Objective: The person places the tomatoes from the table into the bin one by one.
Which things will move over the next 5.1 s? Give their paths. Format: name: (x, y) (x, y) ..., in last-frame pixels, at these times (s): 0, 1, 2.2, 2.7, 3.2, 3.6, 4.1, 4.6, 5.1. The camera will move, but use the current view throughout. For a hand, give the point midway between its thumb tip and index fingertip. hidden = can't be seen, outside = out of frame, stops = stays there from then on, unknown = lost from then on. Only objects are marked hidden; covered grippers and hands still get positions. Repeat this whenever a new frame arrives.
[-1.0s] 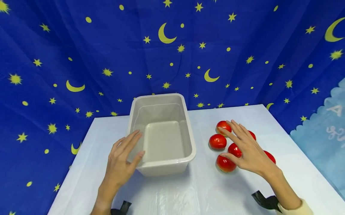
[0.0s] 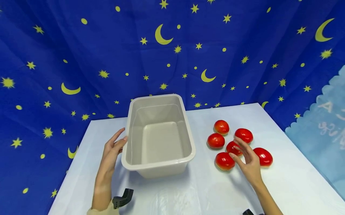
red tomato: (225, 161) (225, 159) (225, 156) (219, 141) (204, 126) (187, 121) (176, 124) (171, 127) (157, 156)
right hand: (233, 147) (223, 161) (226, 157) (222, 142) (208, 127) (191, 122) (180, 124) (174, 127) (190, 126)

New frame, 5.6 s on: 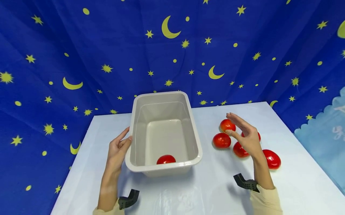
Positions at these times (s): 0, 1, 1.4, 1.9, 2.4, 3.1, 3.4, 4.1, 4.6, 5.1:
red tomato: (222, 141) (222, 141) (222, 141) (222, 141) (222, 141) (221, 139) (222, 139) (219, 128) (219, 123) (207, 116)
right hand: (226, 123) (236, 127) (233, 125) (224, 134) (223, 135) (217, 141) (217, 140) (219, 127) (220, 120) (208, 113)

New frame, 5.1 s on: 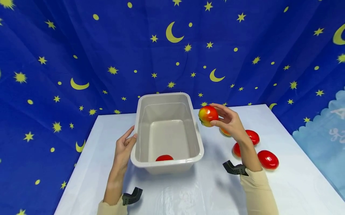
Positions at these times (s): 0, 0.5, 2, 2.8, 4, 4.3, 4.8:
red tomato: (208, 116) (186, 120) (183, 155) stops
right hand: (209, 113) (187, 118) (185, 120) (199, 117) (242, 128) (246, 133) (245, 139)

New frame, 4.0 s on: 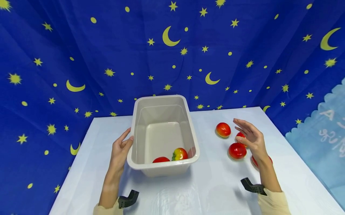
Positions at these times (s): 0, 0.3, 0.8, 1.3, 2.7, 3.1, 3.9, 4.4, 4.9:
red tomato: (237, 151) (237, 151) (237, 151) (237, 151) (237, 152) (234, 149) (227, 137) (215, 128) (204, 120)
right hand: (237, 129) (241, 134) (240, 140) (239, 145) (233, 150) (233, 146) (228, 134) (217, 124) (206, 117)

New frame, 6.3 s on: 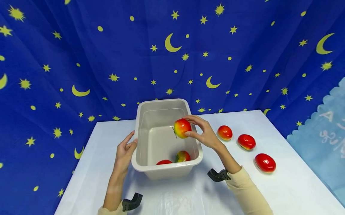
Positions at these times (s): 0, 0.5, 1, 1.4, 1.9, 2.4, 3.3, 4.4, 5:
red tomato: (182, 128) (182, 130) (177, 142) stops
right hand: (182, 125) (182, 127) (188, 126) (193, 127) (194, 129) (206, 131) (221, 134) (223, 125) (222, 128)

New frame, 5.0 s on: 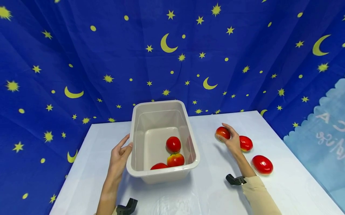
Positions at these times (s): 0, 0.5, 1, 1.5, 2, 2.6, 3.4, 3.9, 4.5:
red and yellow tomato: (223, 134) (222, 133) (221, 133) (221, 132) (221, 131) (220, 125) (209, 117) (206, 113) (194, 118)
right hand: (219, 130) (219, 133) (220, 132) (220, 132) (221, 130) (221, 124) (212, 116) (209, 112) (197, 117)

